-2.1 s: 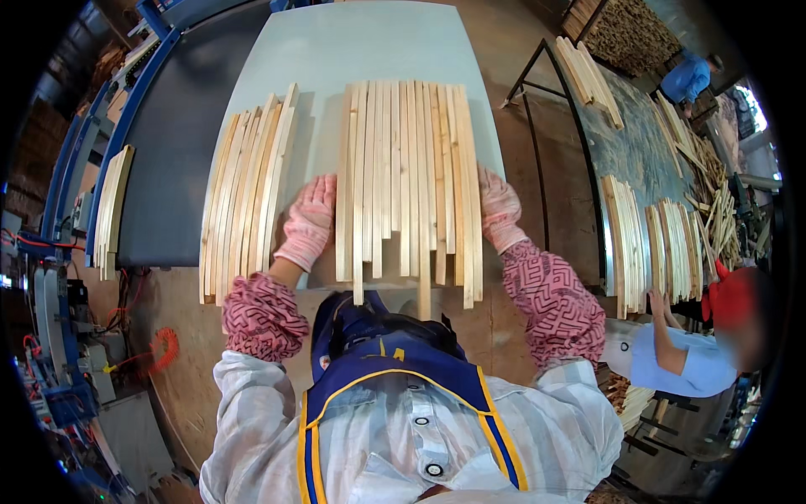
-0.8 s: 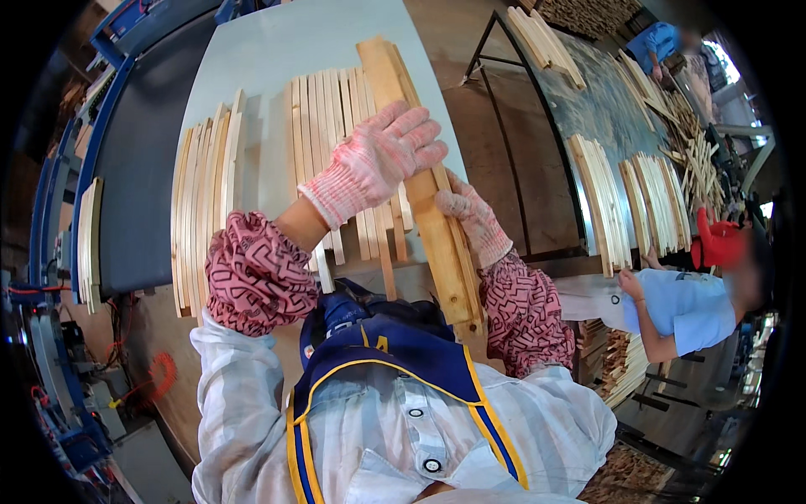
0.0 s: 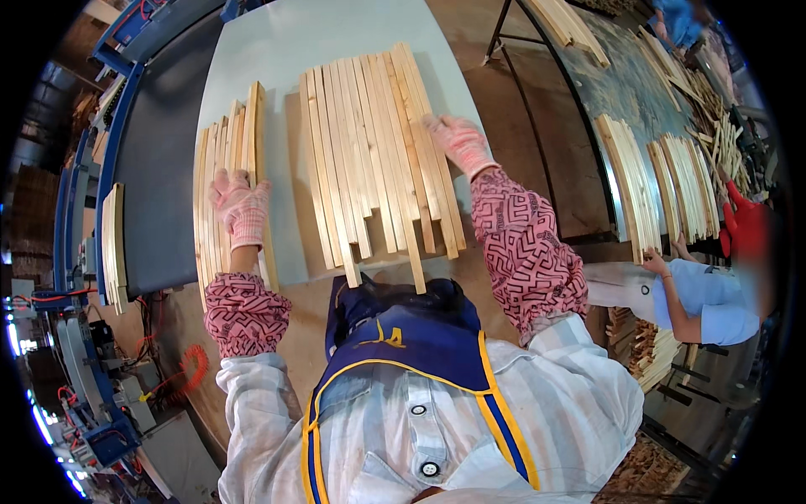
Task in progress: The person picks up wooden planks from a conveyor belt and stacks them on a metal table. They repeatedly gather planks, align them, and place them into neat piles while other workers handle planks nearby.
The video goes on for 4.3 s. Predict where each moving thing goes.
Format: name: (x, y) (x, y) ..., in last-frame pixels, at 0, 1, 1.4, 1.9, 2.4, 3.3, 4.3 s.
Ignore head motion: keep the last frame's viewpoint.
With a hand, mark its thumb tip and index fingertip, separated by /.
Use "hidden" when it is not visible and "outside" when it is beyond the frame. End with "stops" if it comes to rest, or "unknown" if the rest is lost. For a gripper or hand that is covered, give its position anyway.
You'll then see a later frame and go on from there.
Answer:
wide bundle of pale wooden planks: (375, 157) (361, 147) stops
wide bundle of pale and tan wooden planks: (227, 189) (223, 206) (231, 219) (231, 219) (231, 219) (231, 219) (230, 196)
small bunch of pale wooden planks: (324, 170) (324, 170) (324, 170) (319, 178) (334, 193) (406, 151) (414, 141)
left hand: (264, 184)/(239, 171) (269, 185)/(246, 156) (348, 186)/(296, 161) (331, 190)/(313, 186) (343, 207)/(332, 193) (344, 195)/(312, 165) (278, 196)/(261, 162)
right hand: (422, 120)/(439, 124) (474, 129)/(474, 117) (462, 137)/(467, 122) (461, 126)/(462, 114) (324, 188)/(353, 153) (419, 167)/(401, 170) (478, 149)/(451, 152)

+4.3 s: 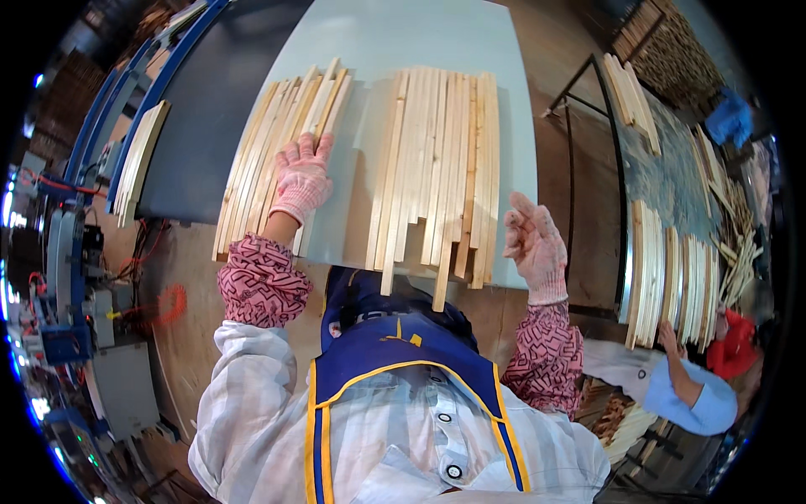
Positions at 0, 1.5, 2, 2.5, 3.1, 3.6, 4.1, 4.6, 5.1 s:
wide bundle of pale and tan wooden planks: (277, 157) (286, 176) (232, 100) (215, 124) (237, 172) (284, 177) (281, 234) (276, 308) (299, 355)
left hand: (326, 175)/(322, 135) (259, 137)/(260, 115) (205, 129)/(179, 73) (234, 173)/(225, 166) (239, 197)/(251, 205) (260, 147)/(254, 144) (250, 230)/(238, 208) (237, 318)/(237, 287) (235, 376)/(233, 297)
right hand: (543, 207)/(514, 199) (324, 137)/(379, 132) (297, 78)/(331, 48) (221, 90)/(268, 60) (239, 140)/(251, 126) (310, 208)/(316, 216) (306, 238)/(332, 203) (281, 337)/(322, 290) (304, 395)/(362, 368)

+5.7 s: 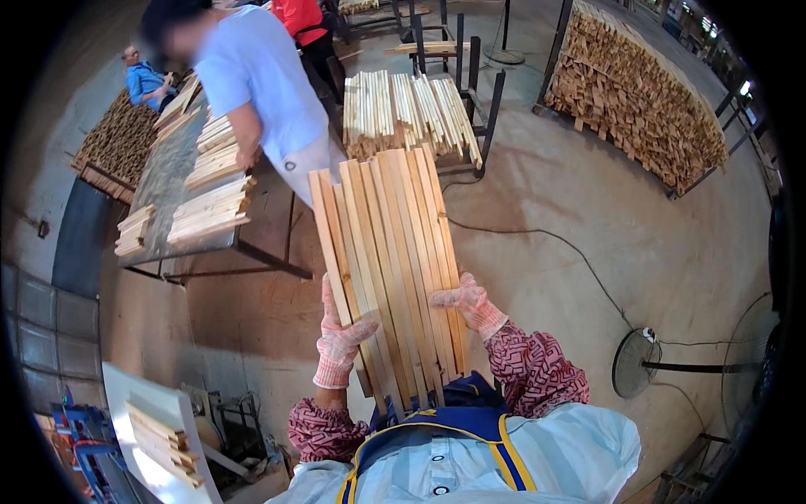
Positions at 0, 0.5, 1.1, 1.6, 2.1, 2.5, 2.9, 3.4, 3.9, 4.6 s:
wide bundle of pale wooden planks: (161, 441) (161, 441) (161, 441) (161, 441) (161, 441) (161, 441) (161, 441) (152, 433) outside outside
wide bundle of pale and tan wooden planks: (390, 271) (387, 125) (372, 77) (368, 96) (344, 121) stops
left hand: (376, 323)/(332, 272) (378, 169)/(364, 147) (357, 111)/(346, 114) (358, 121)/(340, 123) (382, 245)/(373, 253) (376, 386)/(379, 400) (254, 486)/(258, 498) (167, 467)/(170, 486) outside outside
right hand: (437, 298)/(436, 276) (447, 171)/(446, 177) (399, 107)/(404, 115) (385, 122)/(402, 122) (407, 192)/(411, 195) (320, 311)/(318, 313) (195, 363)/(196, 365) (141, 416)/(148, 404) outside/(160, 495) outside

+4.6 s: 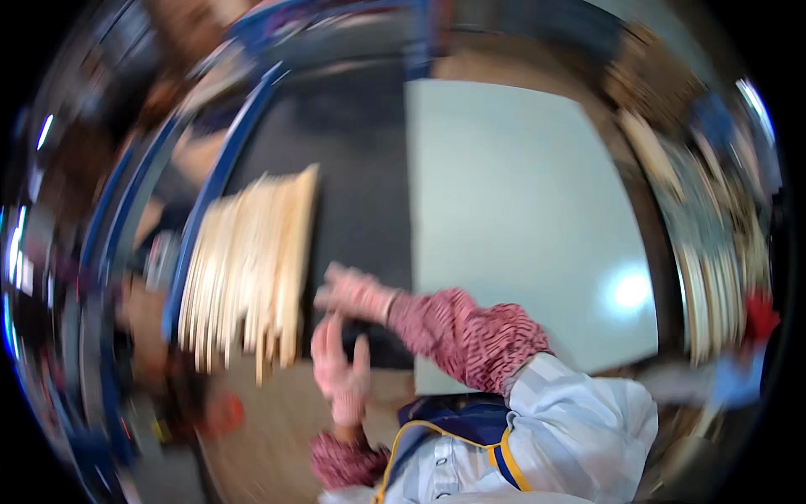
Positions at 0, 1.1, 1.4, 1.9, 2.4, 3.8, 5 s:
bundle of knotty wooden planks: (695, 302) (695, 302) (695, 302) (671, 289) (669, 296) (642, 309) (585, 333)
left hand: (361, 341)/(337, 318) (638, 310)/(631, 295) (649, 322)/(646, 308) (667, 338)/(657, 322) (670, 323)/(653, 311) (655, 370)/(649, 347) (563, 419)/(560, 398)
right hand: (334, 314)/(327, 305) (661, 364)/(655, 361) (703, 325)/(712, 329) (694, 301)/(698, 302) (684, 317)/(685, 312) (656, 320)/(650, 299) (591, 354)/(595, 313)

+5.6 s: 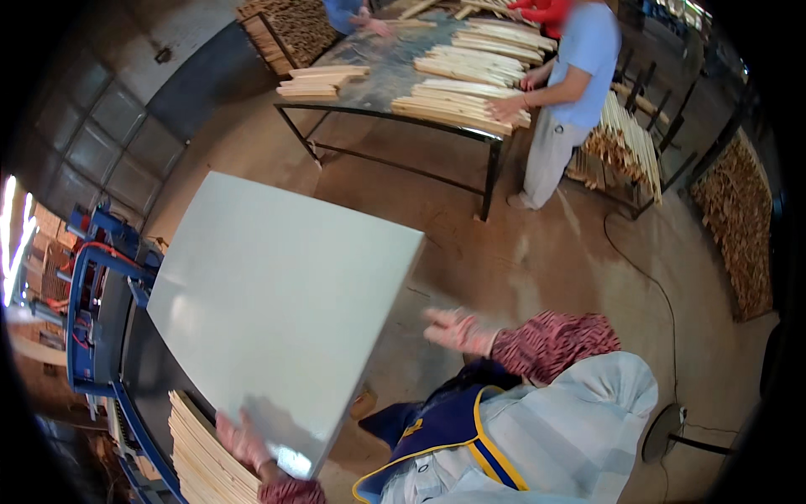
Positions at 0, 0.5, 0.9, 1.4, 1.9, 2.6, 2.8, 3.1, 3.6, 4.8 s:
handful of long wooden planks: (469, 92) (469, 92) (469, 92) (469, 92) (460, 91) (408, 69) (370, 88) (282, 147) (205, 274) (195, 357)
left hand: (242, 415)/(226, 415) (287, 245)/(266, 241) (265, 235)/(246, 238) (266, 232)/(244, 238) (299, 211)/(270, 209) (323, 202)/(296, 193) (375, 253)/(340, 242) (435, 366)/(400, 383) (358, 461)/(337, 471) outside
right hand: (425, 336)/(420, 316) (466, 298)/(462, 287) (498, 206)/(501, 198) (507, 118)/(510, 103) (496, 108)/(497, 93) (437, 61)/(411, 88) (399, 74)/(390, 107) (300, 157)/(307, 151) (215, 299)/(203, 265) (194, 357)/(202, 339)

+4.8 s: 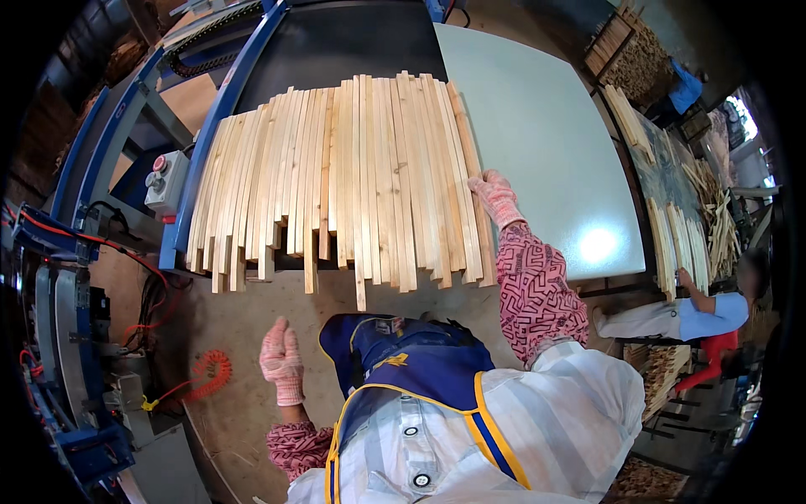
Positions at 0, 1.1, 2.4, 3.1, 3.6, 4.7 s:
handful of long wooden planks: (451, 176) (436, 182) (436, 182) hidden hidden hidden
single wooden plank: (475, 176) (510, 194) (515, 175) (514, 205) (548, 191) (595, 181)
left hand: (291, 335)/(280, 322) (282, 242)/(261, 222) (161, 192)/(145, 186) (514, 260)/(502, 231) (548, 223)/(551, 210) (602, 187)/(594, 187)
right hand: (467, 183)/(479, 178) (505, 196)/(516, 195) (511, 203)/(523, 199) (516, 215)/(510, 204) (546, 308)/(544, 302) (601, 271)/(595, 265)

